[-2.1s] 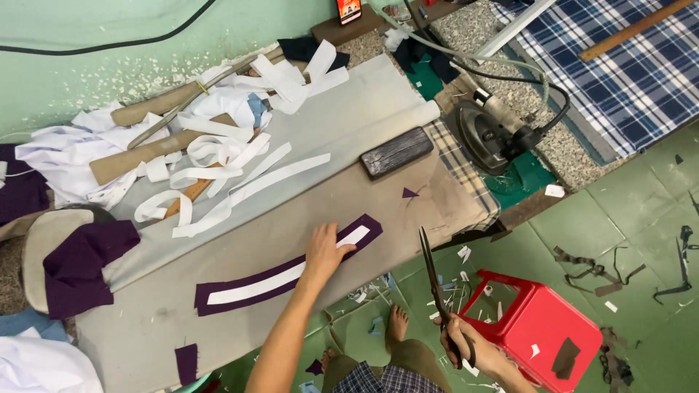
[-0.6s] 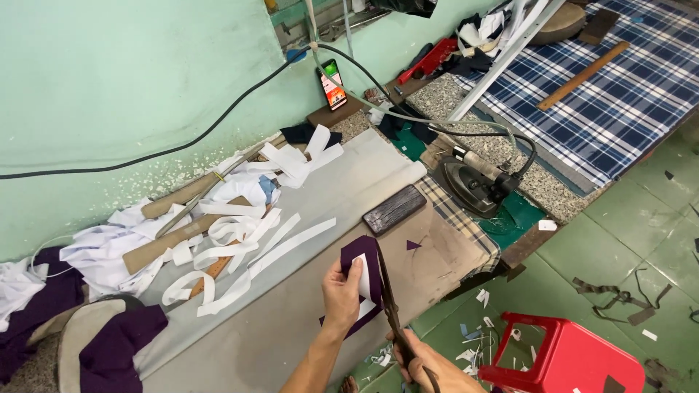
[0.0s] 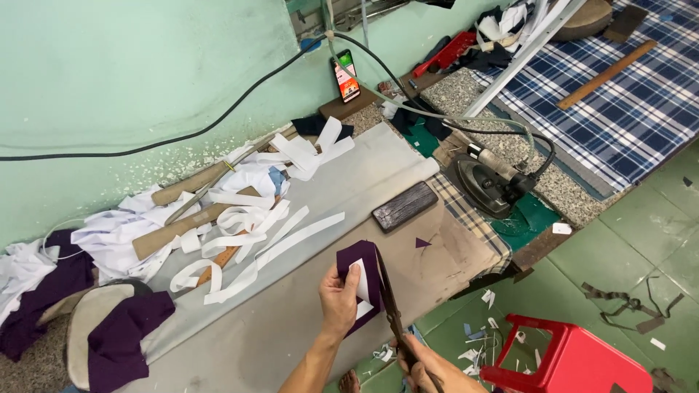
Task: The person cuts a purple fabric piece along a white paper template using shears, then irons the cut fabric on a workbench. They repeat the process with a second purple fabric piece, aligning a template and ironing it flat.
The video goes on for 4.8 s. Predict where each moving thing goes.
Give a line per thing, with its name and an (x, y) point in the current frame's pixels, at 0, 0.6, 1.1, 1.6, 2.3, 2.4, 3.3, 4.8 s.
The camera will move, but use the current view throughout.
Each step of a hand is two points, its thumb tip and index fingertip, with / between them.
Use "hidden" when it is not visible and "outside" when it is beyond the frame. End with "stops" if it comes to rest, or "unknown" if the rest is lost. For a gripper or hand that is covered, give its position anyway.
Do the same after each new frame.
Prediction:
curved purple fabric strip with white template: (363, 279) (356, 281) (369, 288) (404, 245) (351, 288) (353, 291) (316, 277) (131, 303)
large black shears: (395, 320) (390, 321) (422, 279) (459, 176) (403, 263) (403, 263) (369, 340) (414, 298)
left hand: (356, 268)/(361, 262) (351, 270)/(357, 267) (373, 278)/(378, 266) (402, 315)/(398, 306) (347, 277)/(351, 259) (347, 280)/(353, 263) (325, 278)/(333, 269) (94, 291)/(96, 301)
right hand: (416, 361)/(403, 332) (404, 366)/(385, 338) (408, 321)/(414, 295) (405, 251)/(431, 221) (384, 327)/(395, 299) (375, 321)/(391, 301) (390, 389)/(369, 357) (416, 340)/(416, 332)

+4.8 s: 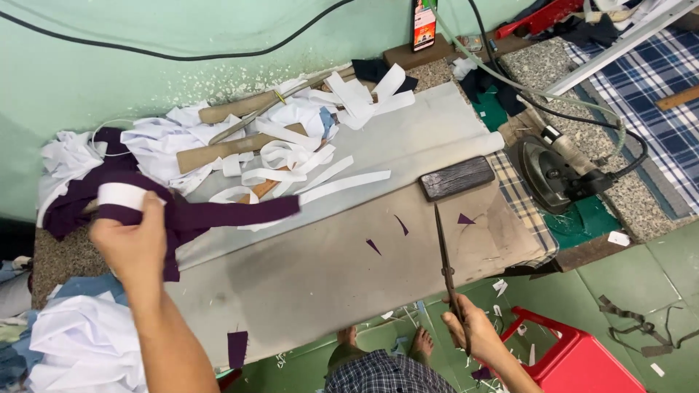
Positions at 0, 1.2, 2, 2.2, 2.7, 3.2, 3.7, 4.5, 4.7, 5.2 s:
curved purple fabric strip with white template: (180, 213) (298, 263) (304, 313) (289, 311) (287, 304) (328, 280) stops
large black shears: (448, 273) (432, 235) (369, 148) stops
steam iron: (552, 171) (552, 171) (552, 171) (552, 171) (552, 171) (551, 168) (554, 176) (328, 272) (292, 278) (265, 287)
left hand: (149, 194)/(149, 203) (345, 267)/(337, 247) (342, 296)/(317, 282) (339, 297)/(313, 282) (373, 292)/(343, 273) (446, 273)/(417, 254) (397, 315)/(368, 303) (269, 312)/(236, 309) (270, 315)/(235, 314) (261, 325)/(238, 329)
right hand: (442, 313)/(440, 305) (423, 266)/(441, 250) (374, 177)/(371, 160) (354, 270)/(347, 255) (546, 233)/(564, 216) (587, 174)/(584, 166) (552, 170)/(561, 161) (310, 286)/(314, 263) (273, 290)/(281, 272) (239, 299)/(247, 281)

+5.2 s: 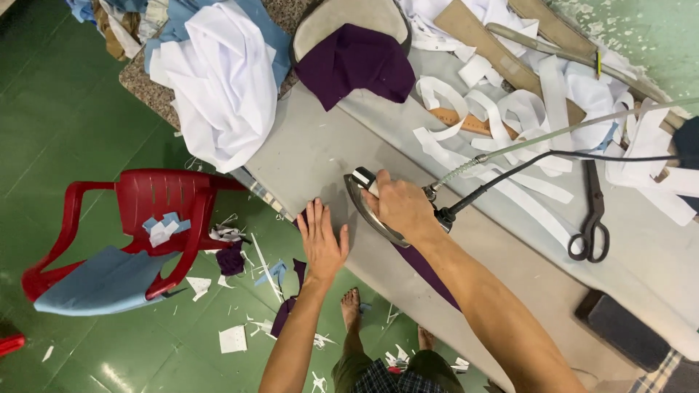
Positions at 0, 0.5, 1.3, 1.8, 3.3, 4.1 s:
steam iron: (384, 207) (436, 265) (444, 271) (444, 272) (530, 334) (520, 327)
dark rectangular pressing block: (625, 331) (625, 331) (625, 331) (637, 341) outside outside
left hand: (345, 225)/(329, 207) (507, 376)/(493, 363) (541, 372)/(526, 343) (583, 365)/(578, 344) outside outside/(604, 389)
right hand: (365, 197)/(384, 190) (421, 266)/(438, 254) (429, 281)/(443, 268) (432, 285)/(443, 268) (527, 351)/(545, 338) (516, 342)/(536, 329)

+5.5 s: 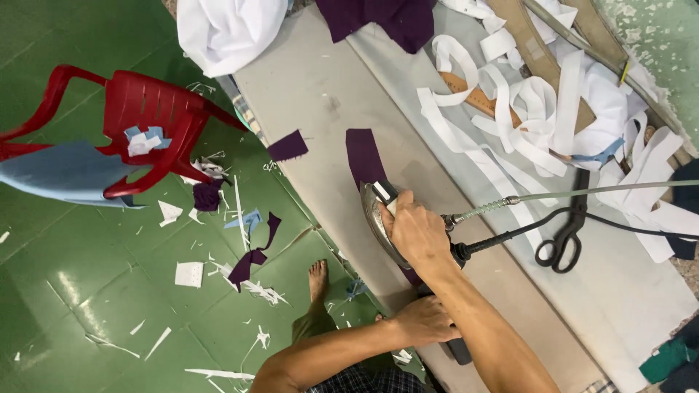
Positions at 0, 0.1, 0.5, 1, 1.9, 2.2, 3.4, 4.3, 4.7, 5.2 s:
steam iron: (395, 224) (387, 210) (374, 173) (368, 153) (370, 169) (369, 165) (396, 232) (500, 384) outside outside
dark rectangular pressing block: (453, 338) (449, 338) (430, 305) hidden hidden hidden (346, 154) (456, 308) (542, 348) (550, 348)
left hand: (446, 318)/(458, 326) (439, 338)/(440, 322) (349, 214)/(347, 208) (312, 177)/(305, 153) (410, 302)/(416, 283) (429, 311)/(439, 288) (331, 172)/(360, 157) (438, 320)/(463, 299) (524, 361)/(555, 348) (448, 343)/(475, 320)
right hand: (380, 207)/(405, 211) (371, 189)/(396, 195) (355, 145)/(380, 152) (344, 124)/(372, 131) (351, 139)/(376, 143) (350, 135)/(372, 142) (378, 215)/(398, 230) (509, 392)/outside outside outside

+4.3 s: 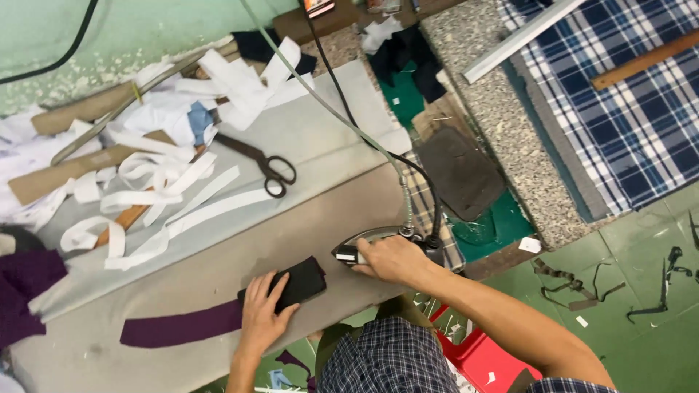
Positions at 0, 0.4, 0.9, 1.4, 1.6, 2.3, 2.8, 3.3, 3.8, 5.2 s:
curved purple fabric strip with white template: (213, 321) (213, 321) (213, 321) (213, 321) (213, 321) (213, 321) (213, 321) (225, 324) outside (202, 327)
steam iron: (382, 249) (464, 190) (470, 165) (471, 173) stops
dark rectangular pressing block: (288, 286) (349, 213) (348, 207) stops
left hand: (297, 302)/(287, 274) (360, 228)/(350, 202) (324, 296)/(304, 270) (202, 343)/(182, 318) (186, 351)/(169, 322) (185, 356)/(165, 330) (146, 379)/(143, 360) (136, 349)/(140, 339) outside (103, 369)/(121, 350)
right hand: (356, 269)/(367, 249) (455, 170)/(475, 177) (488, 183)/(486, 158) (229, 306)/(235, 276) (188, 334)/(199, 296) outside outside/(340, 382) (171, 372)/(179, 362) outside (262, 299)/(270, 296)

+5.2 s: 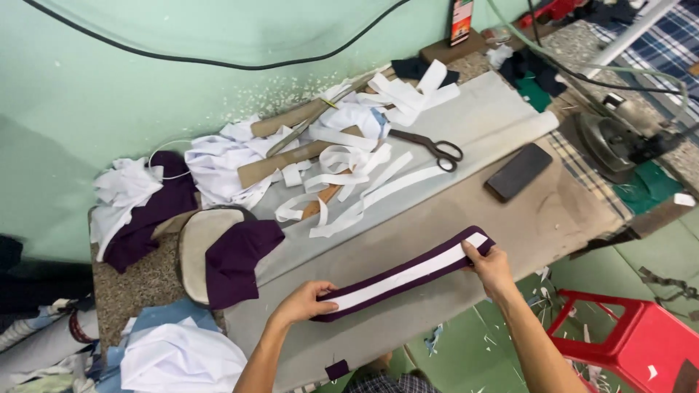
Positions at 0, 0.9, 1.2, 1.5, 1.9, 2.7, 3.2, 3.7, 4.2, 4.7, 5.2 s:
curved purple fabric strip with white template: (402, 278) (453, 193) (454, 129) (443, 125) stops
dark rectangular pressing block: (518, 171) (518, 171) (518, 171) (518, 171) (518, 180) (493, 155) (502, 140) (492, 140) stops
irregular purple fabric piece: (239, 259) (239, 259) (239, 259) (239, 259) (239, 259) (239, 259) (239, 259) (239, 259) (235, 263) (341, 259) (425, 243)
left hand: (337, 307)/(342, 295) (381, 198)/(380, 197) (389, 115)/(381, 112) (413, 142)/(400, 122) (471, 211)/(460, 185) (359, 301)/(336, 286) (362, 311)/(335, 307) (307, 330)/(279, 326) (291, 329)/(263, 322) (290, 328)/(264, 320) (409, 287)/(403, 274)
right hand: (464, 243)/(463, 246) (531, 161)/(530, 166) (548, 97)/(546, 102) (520, 134)/(523, 117) (503, 192)/(505, 165) (507, 168)/(507, 134) (458, 159)/(456, 125) (354, 224)/(345, 205) (272, 233)/(273, 231) (381, 229)/(381, 229) (464, 219)/(462, 222)

